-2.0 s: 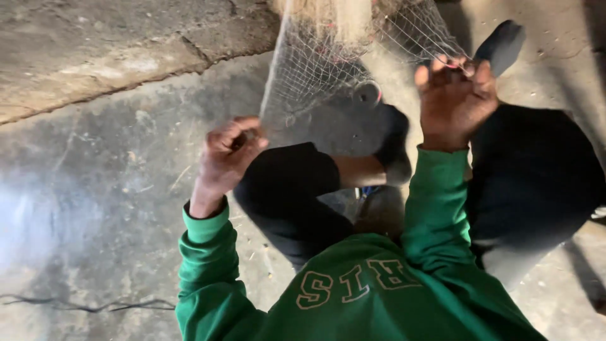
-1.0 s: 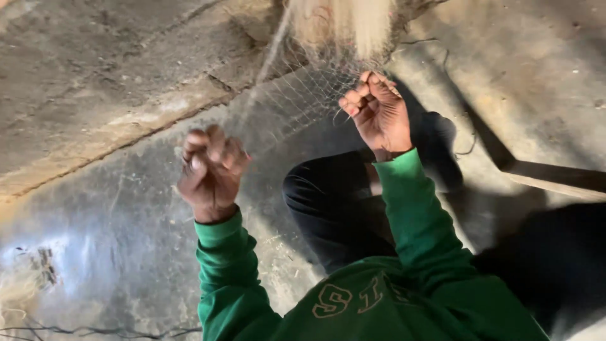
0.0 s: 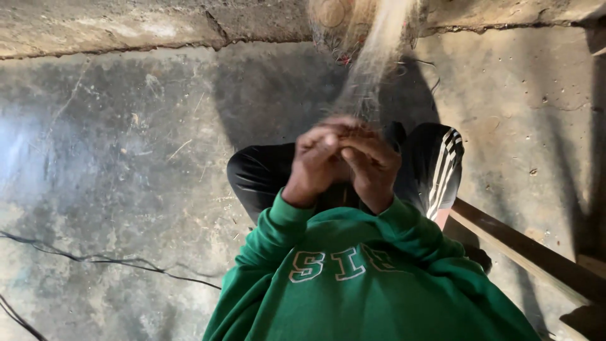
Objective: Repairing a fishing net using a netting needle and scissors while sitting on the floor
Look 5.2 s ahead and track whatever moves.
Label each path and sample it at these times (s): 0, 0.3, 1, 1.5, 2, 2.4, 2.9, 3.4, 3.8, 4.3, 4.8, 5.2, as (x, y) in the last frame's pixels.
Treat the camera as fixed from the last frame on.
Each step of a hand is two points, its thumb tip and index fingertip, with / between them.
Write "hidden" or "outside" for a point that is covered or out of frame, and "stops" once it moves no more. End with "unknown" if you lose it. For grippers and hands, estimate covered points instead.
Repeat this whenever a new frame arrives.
white fishing net with rings: (369, 47) (359, 40) (358, 32) (373, 45) (371, 26) (374, 13) outside (374, 11) (374, 8) (366, 13) outside (371, 12)
left hand: (325, 137)/(338, 134) (272, 129)/(288, 132) (213, 118)/(226, 109) (253, 105)/(264, 101) (192, 110)/(218, 107) (284, 138)/(285, 128) (230, 159)/(241, 141) (231, 112)/(236, 113) (274, 127)/(278, 123) (284, 135)/(287, 121) (234, 134)/(251, 126) (200, 108)/(215, 101)
right hand: (344, 150)/(341, 140) (326, 148)/(318, 143) (459, 74)/(441, 62) (425, 140)/(407, 136) (553, 103)/(543, 98) (465, 95)/(453, 97) (370, 36)/(322, 52) (445, 26)/(427, 16) (326, 127)/(312, 115) (304, 130)/(302, 118) (392, 24)/(376, 14) (483, 27)/(484, 13)

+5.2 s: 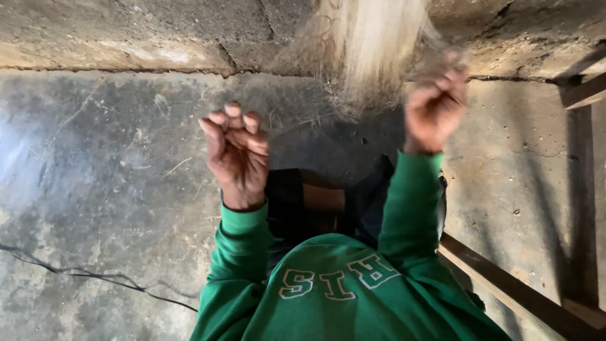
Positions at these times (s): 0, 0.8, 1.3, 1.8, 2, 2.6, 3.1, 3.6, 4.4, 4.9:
white fishing net with rings: (365, 52) (372, 66) (363, 66) (364, 72) (371, 65) (363, 63) (365, 68) (369, 69) (368, 45) (361, 51)
left hand: (205, 123)/(220, 117) (332, 145)/(346, 140) (298, 141)/(311, 143) (264, 139)/(276, 141) (247, 119)/(262, 122) (259, 151)/(278, 148) (260, 121)/(273, 116) (339, 157)/(351, 147) (246, 140)/(262, 140) (236, 104)/(250, 105)
right hand: (462, 72)/(463, 61) (350, 158)/(352, 141) (457, 117)/(445, 102) (503, 136)/(493, 129) (512, 137)/(505, 127) (398, 106)/(349, 101) (443, 155)/(426, 141) (371, 158)/(355, 147) (389, 92)/(365, 72) (417, 147)/(398, 139)

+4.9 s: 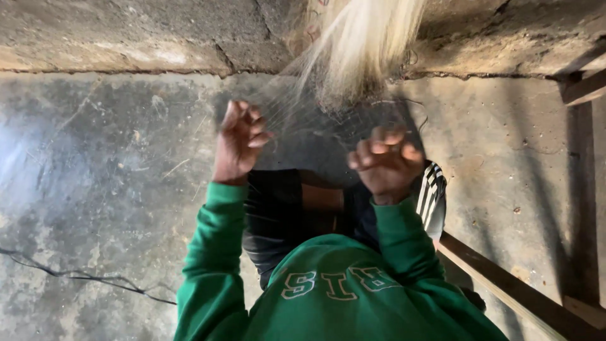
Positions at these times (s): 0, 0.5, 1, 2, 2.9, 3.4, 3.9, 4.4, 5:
white fishing net with rings: (358, 52) (364, 62) (360, 57) (356, 54) (377, 33) (318, 35) (339, 23) (368, 49) (363, 81)
left hand: (232, 106)/(246, 107) (304, 138)/(319, 141) (244, 141)/(258, 147) (232, 110)/(241, 113) unknown
right hand: (415, 148)/(395, 140) (327, 163)/(320, 149) (337, 131)/(309, 139) (371, 149)/(356, 146) (350, 154)/(335, 158) (493, 148)/(483, 157) (445, 246)/(413, 245) (344, 188)/(316, 174) (339, 179)/(329, 158)

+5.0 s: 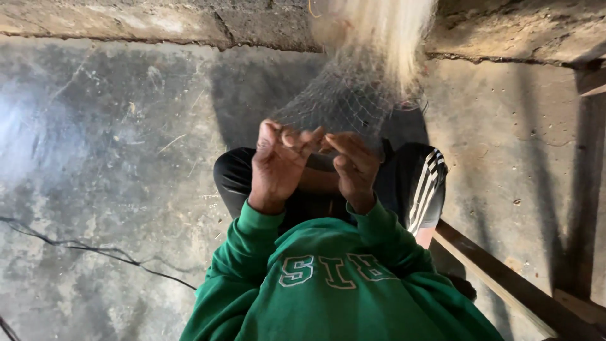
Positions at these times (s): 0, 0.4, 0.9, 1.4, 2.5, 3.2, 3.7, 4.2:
white fishing net with rings: (369, 52) (356, 49) (350, 42) (352, 54) (364, 49) (344, 50) (365, 62) (367, 58)
left hand: (269, 132)/(278, 128) (233, 140)/(242, 139) (196, 147)/(206, 142) (205, 115)/(213, 109) (316, 155)/(312, 140) (195, 147)/(216, 141) (240, 108)/(264, 105) (316, 143)/(344, 138)
right hand: (337, 159)/(327, 136) (325, 146)/(297, 138) (414, 73)/(394, 63) (479, 133)/(463, 126) (344, 164)/(327, 167) (468, 75)/(458, 65) (430, 160)/(426, 154) (342, 170)/(339, 164)

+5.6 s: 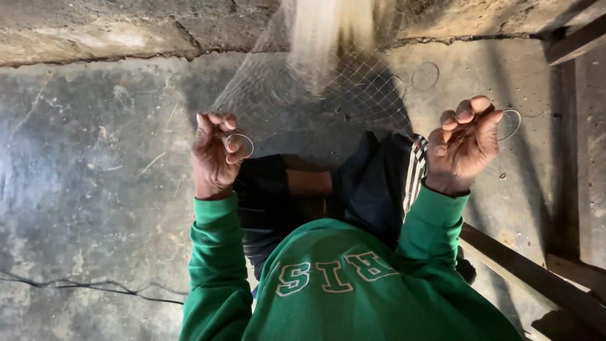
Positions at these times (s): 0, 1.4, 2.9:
white fishing net with rings: (327, 52) (335, 43) (349, 25)
left hand: (201, 118)/(215, 120) (202, 137)/(229, 135) (259, 75)/(248, 75)
right hand: (497, 116)/(479, 103) (332, 115)/(295, 124) (346, 156)/(340, 145)

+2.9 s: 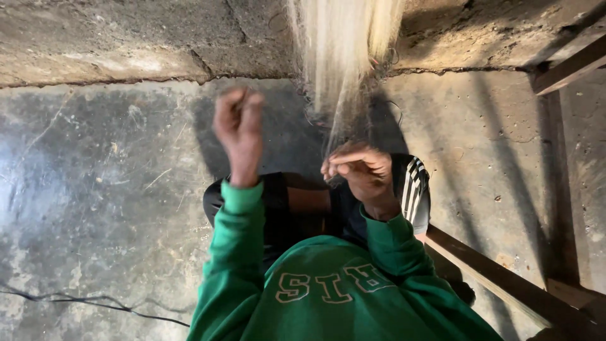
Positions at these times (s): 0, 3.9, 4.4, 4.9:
white fishing net with rings: (341, 57) (308, 22) (333, 39) (341, 41)
right hand: (339, 170)/(333, 161) (483, 227)/(483, 234) (321, 253)/(307, 252) (311, 229)/(298, 223)

